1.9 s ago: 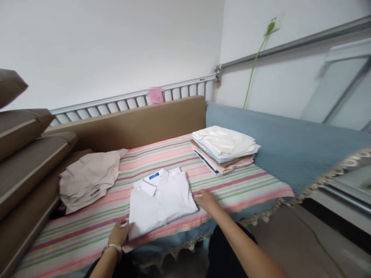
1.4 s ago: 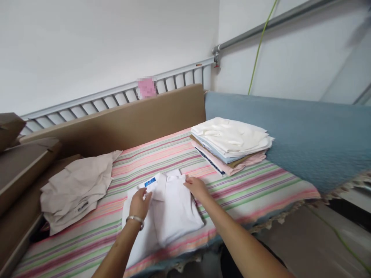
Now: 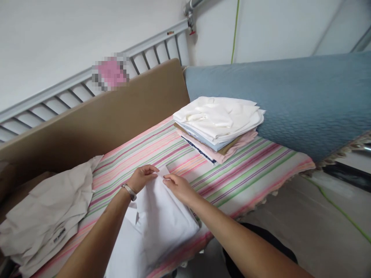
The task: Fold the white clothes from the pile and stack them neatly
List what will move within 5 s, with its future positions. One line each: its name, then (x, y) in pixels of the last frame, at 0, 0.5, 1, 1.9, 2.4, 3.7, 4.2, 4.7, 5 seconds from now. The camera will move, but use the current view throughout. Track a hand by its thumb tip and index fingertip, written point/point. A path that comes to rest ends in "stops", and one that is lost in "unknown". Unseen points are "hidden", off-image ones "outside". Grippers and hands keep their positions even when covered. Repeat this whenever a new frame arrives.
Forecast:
white collared shirt with blue label: (154, 224) (158, 221) (154, 223) (155, 225) (153, 225) (152, 225) (152, 225) (149, 230) (149, 228)
left hand: (159, 175)/(158, 172) (165, 175)/(168, 174) (158, 184)/(161, 178) (151, 190)/(153, 182) (150, 188)/(151, 181) (158, 180)/(161, 175) (153, 177)/(158, 174) (184, 238)/(180, 213) (186, 243)/(180, 216)
right hand: (163, 182)/(162, 178) (174, 187)/(172, 178) (173, 183)/(169, 177) (176, 183)/(171, 183) (162, 192)/(157, 193) (158, 204)/(162, 183) (159, 204)/(164, 185) (164, 186)/(160, 180) (165, 188)/(162, 179)

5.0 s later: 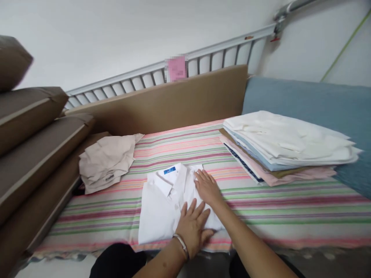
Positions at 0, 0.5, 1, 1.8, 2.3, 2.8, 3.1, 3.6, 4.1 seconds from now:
left hand: (212, 232)/(210, 208) (146, 180)/(143, 183) (146, 182)/(145, 181) (147, 175)/(146, 178) (143, 177)/(144, 177) (188, 210)/(186, 192) unknown
right hand: (196, 180)/(194, 172) (196, 180)/(195, 172) (197, 179)/(197, 170) (197, 177)/(197, 170) (199, 173)/(200, 165) (199, 173)/(198, 164) (194, 183)/(194, 174) (196, 185)/(196, 175) (218, 200)/(218, 195)

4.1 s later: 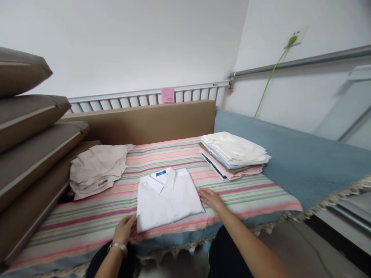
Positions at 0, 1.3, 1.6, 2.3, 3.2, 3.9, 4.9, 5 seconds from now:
white collared shirt with blue label: (168, 198) (168, 198) (168, 198) (168, 198) (176, 195) (179, 192) (173, 197) (174, 197)
left hand: (135, 215)/(135, 217) (136, 214)/(136, 219) (137, 214)/(136, 219) (134, 207)/(133, 211) (186, 174)/(185, 170) (183, 168)/(178, 168) (183, 173)/(184, 173) (184, 174)/(184, 173)
right hand: (200, 191)/(199, 190) (198, 196)/(197, 194) (199, 196)/(197, 194) (198, 194)/(196, 193) (198, 172)/(195, 171) (186, 183)/(184, 178) (191, 182)/(190, 176) (193, 184)/(192, 175)

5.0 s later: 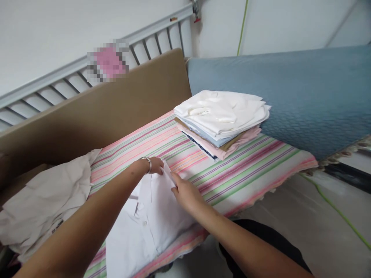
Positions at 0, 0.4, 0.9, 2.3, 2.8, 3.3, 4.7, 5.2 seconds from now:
white collared shirt with blue label: (151, 220) (155, 221) (157, 218) (158, 211) (145, 188) (156, 142) (205, 112) (205, 112)
left hand: (161, 175)/(162, 171) (165, 171)/(160, 172) (166, 170)/(163, 172) (119, 213)/(116, 216) unknown
right hand: (174, 188)/(171, 173) (183, 197)/(175, 180) (186, 196)/(177, 188) (161, 173)/(165, 176) (159, 174)/(163, 178) (235, 111)/(224, 104) (263, 83)/(263, 78) unknown

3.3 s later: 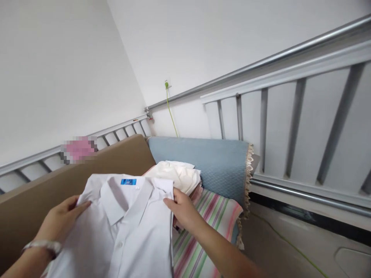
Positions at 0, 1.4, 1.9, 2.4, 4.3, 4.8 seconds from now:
white collared shirt with blue label: (119, 230) (167, 179) stops
right hand: (165, 199)/(161, 193) (188, 165)/(188, 160) unknown

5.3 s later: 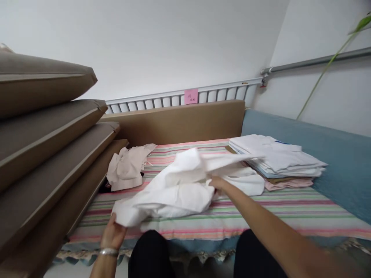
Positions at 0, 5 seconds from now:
plain white garment: (185, 185) (176, 196)
left hand: (119, 211)/(119, 202) (128, 214)/(132, 213)
right hand: (204, 180)/(205, 181) (232, 203)/(235, 203)

